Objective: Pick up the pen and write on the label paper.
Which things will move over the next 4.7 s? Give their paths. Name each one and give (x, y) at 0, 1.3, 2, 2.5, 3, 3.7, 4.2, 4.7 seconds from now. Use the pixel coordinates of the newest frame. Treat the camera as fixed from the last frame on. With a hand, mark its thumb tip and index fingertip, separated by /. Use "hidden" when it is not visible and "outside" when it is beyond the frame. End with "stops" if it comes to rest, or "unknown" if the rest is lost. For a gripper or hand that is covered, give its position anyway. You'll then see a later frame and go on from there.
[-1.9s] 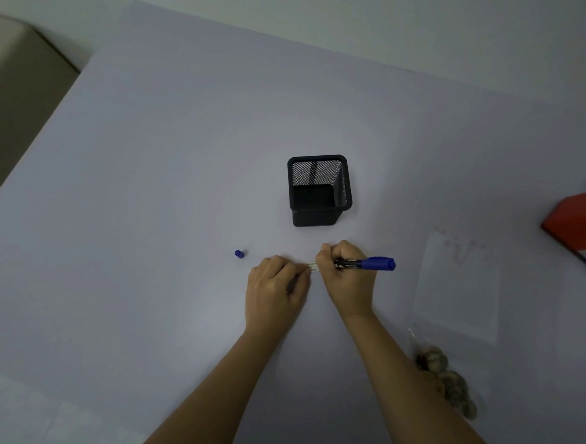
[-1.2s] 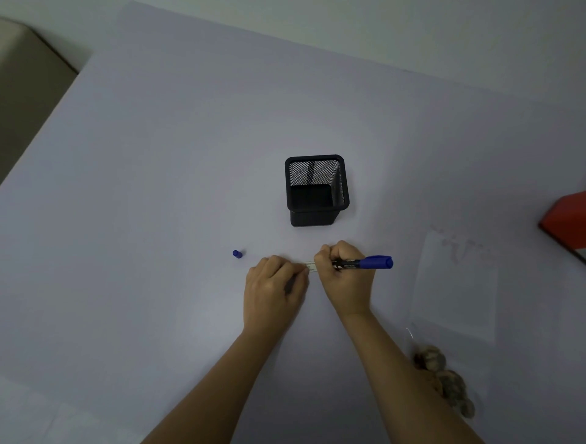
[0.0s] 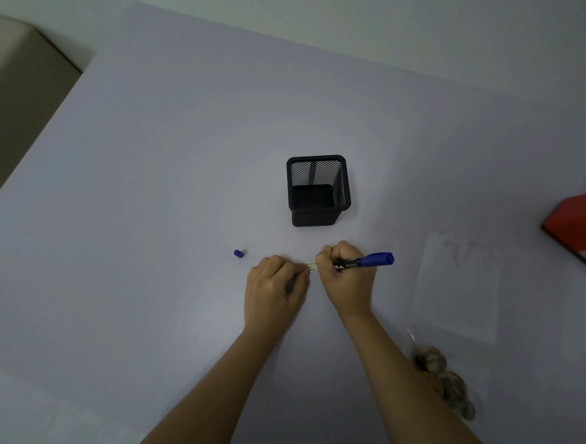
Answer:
blue marker pen: (355, 262) (355, 262) (355, 263) (355, 264) (356, 265) (369, 255) (422, 267) (418, 282)
small blue pen cap: (238, 254) (238, 254) (238, 254) (238, 254) (238, 254) (238, 254) (238, 254) (270, 264)
left hand: (305, 270)/(302, 270) (303, 270)/(301, 270) (304, 270)/(300, 270) (304, 271)/(300, 271) (305, 271)/(301, 270) (304, 269)/(301, 270) (303, 267)/(303, 264) (246, 266)/(249, 258)
right hand: (326, 247)/(331, 267) (325, 246)/(330, 266) (324, 247)/(329, 266) (325, 247)/(328, 266) (326, 246)/(330, 266) (333, 241)/(336, 264) (424, 245)/(382, 257) (411, 273)/(397, 271)

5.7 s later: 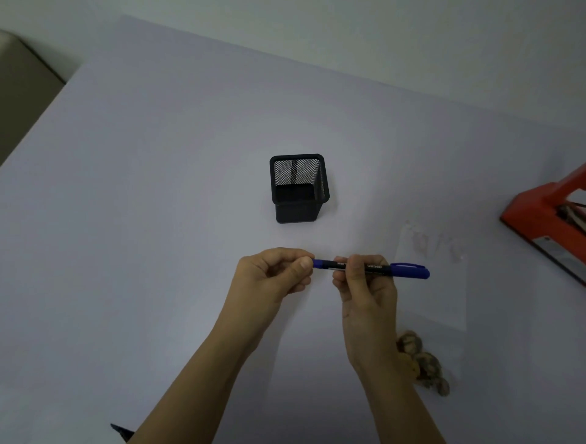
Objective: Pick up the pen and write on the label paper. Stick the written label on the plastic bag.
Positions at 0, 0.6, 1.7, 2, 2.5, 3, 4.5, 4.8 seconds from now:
blue marker pen: (371, 268) (370, 170) (305, 177) stops
small blue pen cap: (317, 264) (305, 178) hidden hidden hidden hidden hidden hidden
small printed sticker label: (300, 260) (300, 260) (304, 262) (303, 265) (307, 258) (309, 254) (313, 259) (307, 259)
left hand: (306, 260)/(315, 255) (277, 175)/(278, 151) (297, 268)/(294, 254) (295, 268)/(293, 260) (284, 258)/(286, 243) (293, 261)/(290, 245) (301, 261)/(303, 259) (292, 259)/(296, 254)
right hand: (356, 261)/(350, 259) (410, 158)/(419, 147) (311, 267)/(315, 251) (309, 266)/(310, 263) (311, 262)/(315, 259) (312, 258)/(316, 254) (316, 261)/(318, 259) (316, 261)/(311, 259)

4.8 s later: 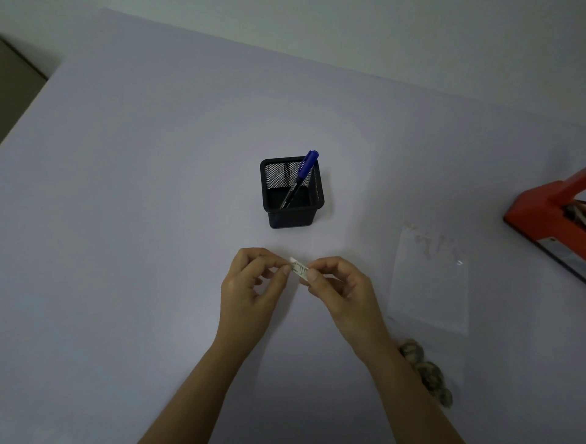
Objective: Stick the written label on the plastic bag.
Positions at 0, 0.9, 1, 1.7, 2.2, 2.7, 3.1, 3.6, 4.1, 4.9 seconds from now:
small printed sticker label: (300, 269) (293, 270) (290, 270) (261, 253) (436, 286) (437, 288) (438, 291) (437, 292) (434, 291) (432, 290)
left hand: (285, 269)/(289, 264) (283, 270)/(289, 264) (281, 269)/(287, 264) (245, 257)/(252, 253) (419, 281)/(422, 285) (423, 280)/(423, 286) (424, 280)/(425, 288) (425, 281)/(422, 284) (417, 304)/(420, 287) (402, 296)/(412, 278)
right hand: (310, 271)/(305, 270) (291, 274)/(285, 264) (290, 274)/(286, 268) (313, 257)/(319, 247) (446, 315)/(458, 283) (445, 322)/(456, 284) (449, 323)/(450, 290) (448, 324)/(444, 296) (446, 323)/(443, 295) (447, 322)/(448, 289)

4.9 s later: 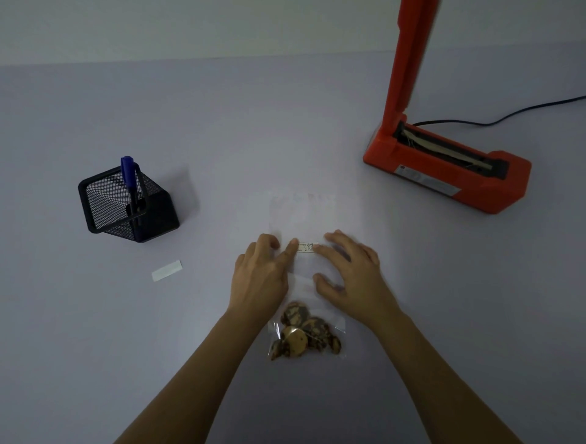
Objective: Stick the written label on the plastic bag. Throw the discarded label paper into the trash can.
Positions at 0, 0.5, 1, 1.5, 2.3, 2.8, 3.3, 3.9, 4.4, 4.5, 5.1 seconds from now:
blue marker pen: (132, 189) (132, 189) (132, 189) (132, 189) (132, 189) (132, 189) (132, 189) (132, 189) (132, 189) (132, 189) (143, 180)
small printed sticker label: (306, 247) (306, 247) (306, 247) (306, 247) (306, 247) (306, 247) (287, 224) (263, 101) (266, 96) stops
clear plastic bag of dried mushrooms: (306, 278) (306, 278) (306, 278) (306, 278) (306, 278) (306, 278) (290, 255) (265, 130) (268, 124) stops
left hand: (281, 262)/(288, 242) (280, 266)/(286, 239) (279, 272)/(292, 240) (279, 264)/(288, 236) (280, 266)/(284, 238) (253, 268)/(241, 232) (269, 275)/(248, 250) (235, 139)/(225, 122) (242, 133)/(227, 119) (240, 130)/(220, 109) (159, 185)/(110, 157)
right hand: (319, 273)/(317, 242) (318, 272)/(319, 234) (318, 272)/(315, 238) (318, 272)/(315, 237) (318, 272)/(317, 235) (336, 275)/(355, 238) (291, 314)/(327, 265) (259, 158)/(297, 126) (263, 152)/(300, 123) (267, 153)/(303, 125) (226, 225)/(239, 196)

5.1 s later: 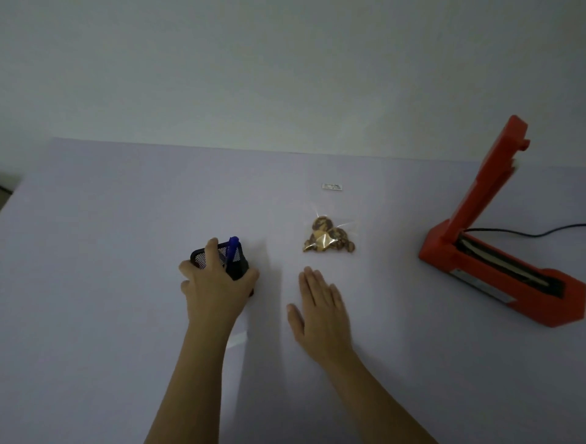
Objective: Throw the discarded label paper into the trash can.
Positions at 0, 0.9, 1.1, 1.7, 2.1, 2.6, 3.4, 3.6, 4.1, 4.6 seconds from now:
blue marker pen: (230, 256) (290, 134) (286, 137) (286, 137) (286, 137) (286, 137) hidden hidden hidden hidden
white label backing paper: (235, 341) (235, 341) (235, 341) (235, 341) (239, 342) (173, 411) outside outside outside hidden
black mesh pen holder: (224, 269) (282, 148) (280, 150) (280, 150) (280, 150) (280, 150) hidden hidden hidden hidden
left hand: (250, 268)/(213, 238) (308, 136)/(270, 127) (311, 133)/(266, 118) (230, 359)/(225, 340) (229, 350)/(227, 345) (169, 416)/(164, 414) outside outside outside outside
right hand: (293, 305)/(305, 276) (290, 304)/(310, 271) (290, 303)/(310, 270) (291, 305)/(311, 270) (289, 306)/(304, 273) (228, 398)/(237, 360) outside outside outside outside/(173, 442)

